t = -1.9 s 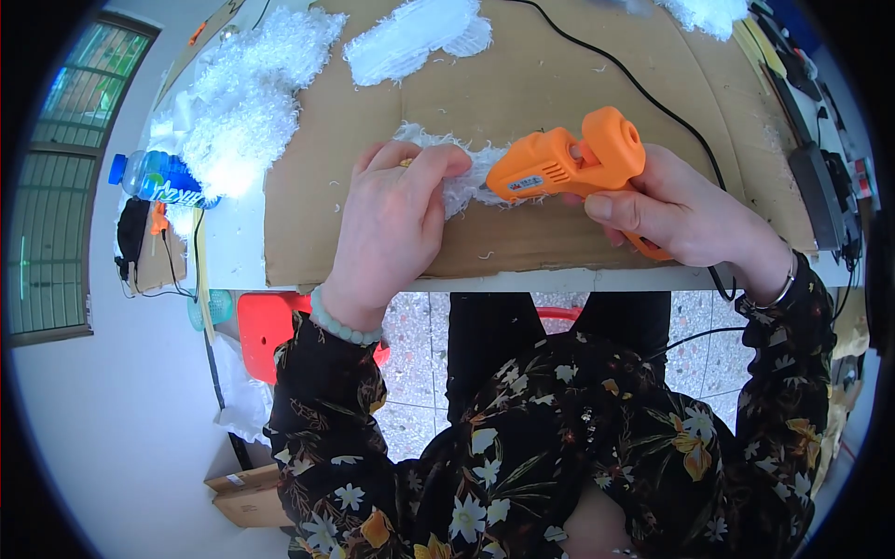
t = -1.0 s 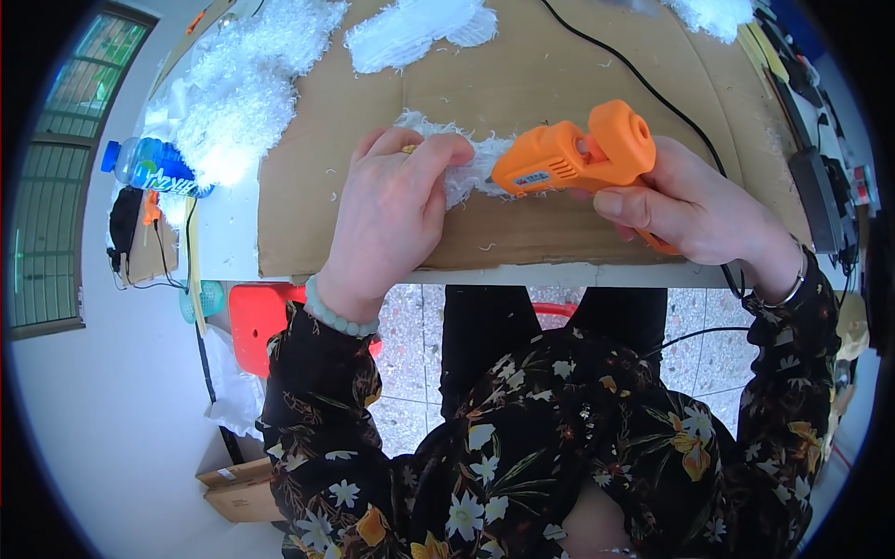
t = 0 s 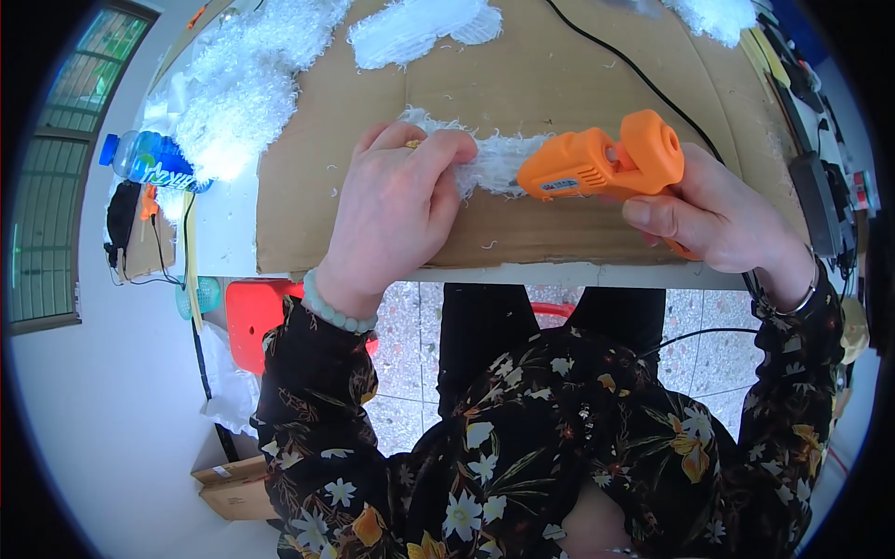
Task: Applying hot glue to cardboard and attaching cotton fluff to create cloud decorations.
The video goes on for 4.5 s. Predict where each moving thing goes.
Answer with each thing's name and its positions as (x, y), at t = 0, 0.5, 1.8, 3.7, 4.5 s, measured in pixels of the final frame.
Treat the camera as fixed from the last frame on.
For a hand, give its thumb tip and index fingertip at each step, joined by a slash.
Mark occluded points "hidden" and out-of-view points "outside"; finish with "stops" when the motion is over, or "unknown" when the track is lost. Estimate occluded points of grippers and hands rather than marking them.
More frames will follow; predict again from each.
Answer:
orange hot glue gun: (611, 164) (606, 167) (586, 156) (598, 160) (655, 157)
left hand: (440, 174)/(465, 152) (477, 197)/(475, 153) (475, 198)/(477, 153) (466, 194)/(472, 155) (473, 188)/(477, 167)
right hand: (623, 206)/(635, 207) (617, 218)/(608, 193) (604, 208)/(596, 181) (615, 207)/(603, 183) (672, 194)/(631, 170)

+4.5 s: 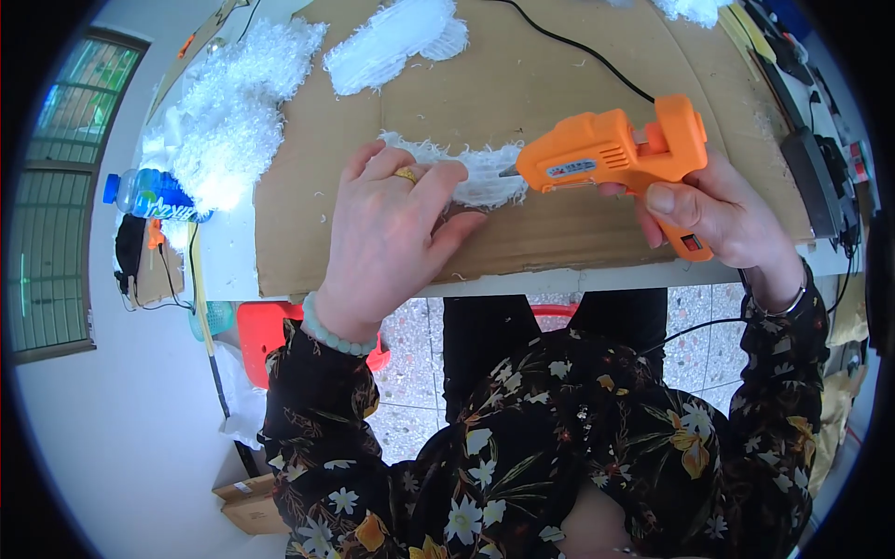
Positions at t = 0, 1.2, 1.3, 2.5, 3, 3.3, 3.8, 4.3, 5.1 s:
orange hot glue gun: (626, 155) (574, 161) (574, 161) (578, 166) (584, 157) (586, 155) (595, 144) (575, 155) (569, 151)
left hand: (456, 202)/(456, 183) (469, 205)/(449, 161) (469, 205)/(449, 162) (472, 201)/(454, 161) (472, 204)/(456, 165) (477, 207)/(458, 171) (476, 209)/(458, 174) (478, 207)/(462, 172) (484, 208)/(465, 173)
right hand: (644, 192)/(606, 170) (589, 198)/(568, 186) (587, 199)/(568, 190) (590, 205)/(592, 213) (598, 196)/(586, 194) (598, 195)/(586, 192) (610, 185)/(590, 170) (589, 191)/(596, 199) (587, 194)/(597, 177)

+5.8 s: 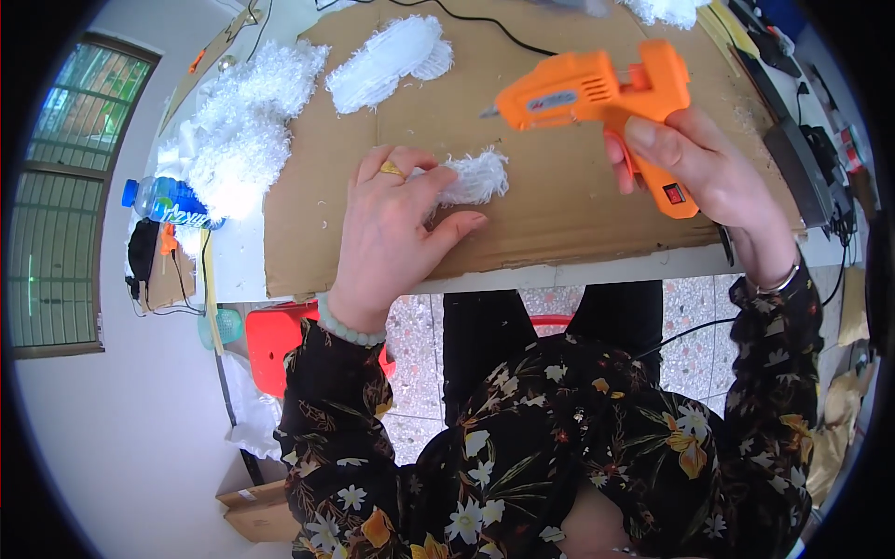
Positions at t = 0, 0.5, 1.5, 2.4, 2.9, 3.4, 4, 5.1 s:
orange hot glue gun: (613, 102) (687, 66) (688, 59) (658, 81) (453, 140) (456, 130) (460, 137) (449, 133)
left hand: (471, 215)/(450, 178) (670, 391)/(675, 404) outside (350, 156)/(347, 145) (372, 149)/(375, 148) (375, 151)/(382, 150) stops
right hand: (623, 143)/(596, 139) (708, 78)/(658, 82) (707, 63)/(672, 65) (685, 90)/(628, 102) (453, 188)/(455, 176) (459, 174)/(479, 181) (456, 176)/(503, 193) (455, 179)/(476, 174)

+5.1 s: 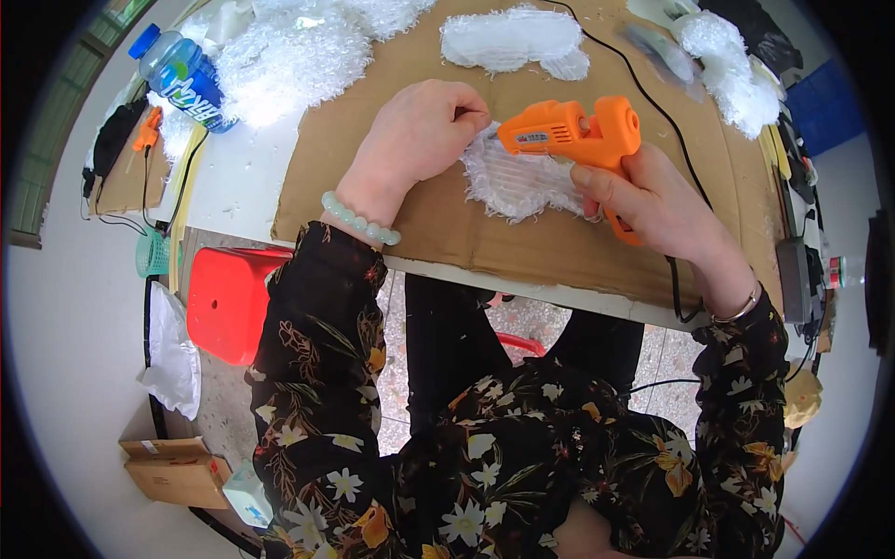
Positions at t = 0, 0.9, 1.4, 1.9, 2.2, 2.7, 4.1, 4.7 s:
orange hot glue gun: (582, 136) (592, 131) (591, 132) (595, 135) (640, 134) (653, 159) (760, 227) (746, 228)
left hand: (477, 117)/(470, 116) (477, 118)/(479, 121) (481, 119)/(474, 117) (483, 121)/(478, 119) (477, 128)/(477, 129) (480, 165)/(488, 153) (672, 284)/(679, 288) (621, 265)/(635, 276)
right hand: (579, 177)/(580, 181) (593, 169)/(604, 169) (591, 174)/(598, 164) (593, 179)/(597, 168) (637, 172)/(621, 149) (658, 183)/(637, 170) (771, 245)/(745, 229) (750, 240)/(722, 225)

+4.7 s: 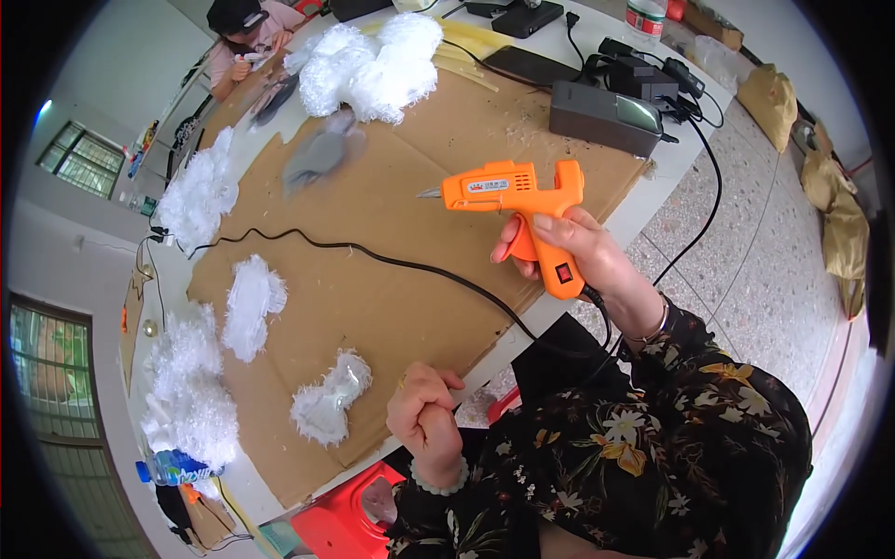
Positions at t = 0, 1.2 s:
orange hot glue gun: (523, 200) (392, 279)
left hand: (437, 398)/(450, 399) (375, 368)/(412, 389)
right hand: (537, 210)/(503, 227) (443, 331)/(408, 308)

